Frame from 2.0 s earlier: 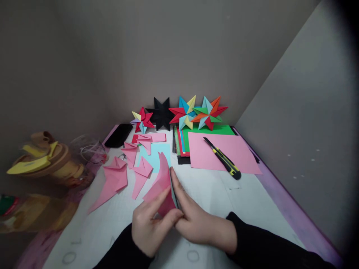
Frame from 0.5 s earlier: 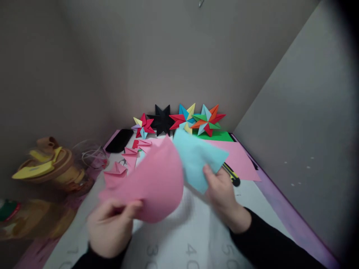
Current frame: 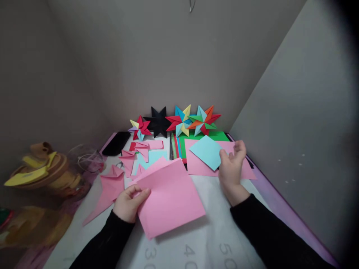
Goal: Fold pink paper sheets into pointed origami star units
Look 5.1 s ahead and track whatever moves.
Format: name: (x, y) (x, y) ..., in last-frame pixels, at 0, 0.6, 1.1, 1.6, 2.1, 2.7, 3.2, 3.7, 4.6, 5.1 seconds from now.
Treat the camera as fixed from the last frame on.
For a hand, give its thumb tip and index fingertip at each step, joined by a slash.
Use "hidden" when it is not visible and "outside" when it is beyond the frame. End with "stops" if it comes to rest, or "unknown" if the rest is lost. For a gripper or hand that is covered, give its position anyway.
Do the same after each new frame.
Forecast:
pink paper square: (171, 197) (171, 188) (194, 163) (176, 202) (173, 208) (174, 210) (172, 211) (175, 211) (209, 157) (201, 159)
pink paper square: hidden (172, 187) (195, 163) (179, 203) (176, 208) (176, 210) (175, 212) (171, 222) (169, 190) (167, 194)
pink paper square: (157, 202) (144, 199) (161, 211) (145, 231) stops
left hand: (151, 188)/(144, 193) (143, 185)/(128, 169) (147, 192)/(137, 172) (156, 198)/(158, 181) (158, 201)/(160, 180) (159, 204)/(160, 182) (157, 203)/(164, 187) (157, 204)/(166, 188) (151, 187)/(144, 199) (156, 193)/(148, 203)
right hand: (219, 152)/(231, 142) (184, 177)/(184, 176) (205, 158)/(211, 156) (187, 175)/(188, 174) (182, 181)/(183, 178) (181, 182)/(182, 180) (181, 182)/(182, 180) (179, 185)/(178, 182) (208, 156)/(216, 157) (204, 159)/(208, 153)

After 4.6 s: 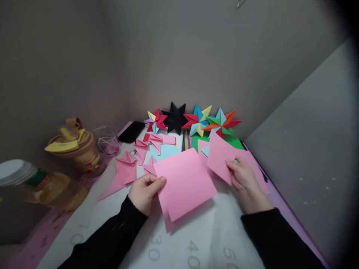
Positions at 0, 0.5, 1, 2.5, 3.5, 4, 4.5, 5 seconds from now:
pink paper square: (225, 160) (218, 160) (210, 170) stops
pink paper square: (184, 183) (180, 187) (206, 157) (211, 158) stops
pink paper square: (170, 221) (170, 221) (183, 204) (186, 208) (183, 194) (193, 187) (192, 190) (191, 194)
left hand: (167, 177)/(158, 187) (170, 183)/(160, 191) (168, 188)/(167, 179) (166, 199)/(164, 181) (168, 194)/(165, 176) (177, 199)/(178, 186) (174, 190)/(173, 194) (172, 189)/(165, 195)
right hand: (224, 159)/(231, 161) (221, 161)/(225, 155) (223, 154)/(225, 156) (202, 228)/(190, 212) (206, 205)/(200, 202) (209, 186)/(214, 195) (210, 189)/(216, 199) (209, 193)/(217, 201)

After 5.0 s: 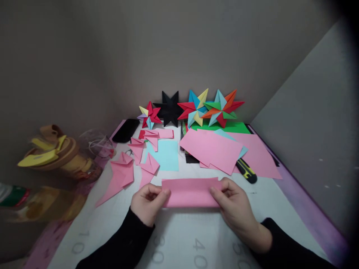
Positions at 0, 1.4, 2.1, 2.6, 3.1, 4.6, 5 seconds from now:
pink paper square: (191, 193) (191, 194) (189, 192) (190, 191) (191, 190) (187, 203) (185, 203)
left hand: (168, 190)/(162, 196) (165, 191)/(164, 186) (163, 188)/(161, 188) (165, 188)/(161, 187) (164, 188)/(161, 186) (164, 203)/(180, 197) (169, 204)/(183, 195)
right hand: (211, 188)/(221, 196) (212, 188)/(220, 196) (213, 185)/(219, 190) (215, 184)/(224, 190) (215, 185)/(225, 188) (208, 195)/(196, 194) (199, 230)/(186, 217)

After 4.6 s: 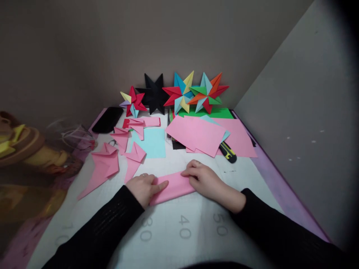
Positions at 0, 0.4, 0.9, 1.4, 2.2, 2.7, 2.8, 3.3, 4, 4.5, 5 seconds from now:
pink paper square: (173, 187) (171, 186) (175, 186) (171, 188) (172, 187) (170, 184) (171, 186) (169, 186) (166, 185) (163, 200) (167, 194)
left hand: (151, 189)/(167, 182) (156, 189)/(169, 180) (165, 189)/(170, 181) (156, 207)/(169, 176) (156, 208)/(168, 174) (165, 215)/(169, 189) (163, 220)/(168, 192) (156, 213)/(155, 202) (159, 203)/(158, 195) (150, 194)/(152, 193) (156, 198)/(157, 181)
right hand: (192, 177)/(181, 177) (183, 208)/(171, 199) (164, 220)/(153, 208) (196, 205)/(192, 191) (191, 209)/(196, 186) (164, 234)/(164, 203) (164, 236)/(167, 202) (194, 200)/(187, 187) (175, 200)/(170, 194) (174, 186)/(169, 177) (165, 204)/(158, 185)

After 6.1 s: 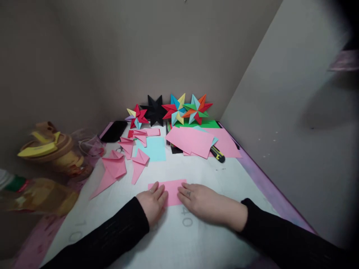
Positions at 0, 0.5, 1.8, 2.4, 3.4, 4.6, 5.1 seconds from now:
pink paper square: (170, 193) (171, 190) (170, 184) (162, 175) (159, 177) stops
left hand: (161, 207)/(167, 192) (160, 192)/(163, 195) (165, 203)/(172, 193) (163, 195)/(168, 194) (158, 197)/(170, 185) (157, 200)/(170, 190) (155, 202)/(169, 190)
right hand: (188, 202)/(178, 196) (190, 203)/(178, 195) (186, 194)/(181, 196) (178, 176)/(176, 179) (170, 172)/(171, 175) stops

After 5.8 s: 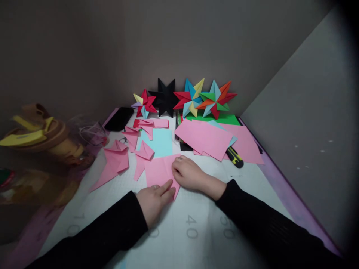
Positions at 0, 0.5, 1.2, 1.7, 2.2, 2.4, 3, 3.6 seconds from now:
pink paper square: (163, 176) (165, 175) (166, 176) (165, 175) (164, 180) (166, 178) (178, 174) (178, 171)
left hand: (155, 205)/(173, 189) (159, 200)/(174, 186) (156, 200)/(173, 186) (153, 200)/(173, 185) (140, 181)/(144, 171) (146, 183)/(149, 175) (157, 200)/(176, 191) (166, 196)/(175, 183)
right hand: (176, 171)/(176, 174) (184, 199)/(175, 199) (184, 207)/(175, 205) (188, 175)/(186, 171) (185, 191)/(177, 186) (186, 191)/(177, 186) (189, 207)/(191, 206) (182, 211)/(173, 197)

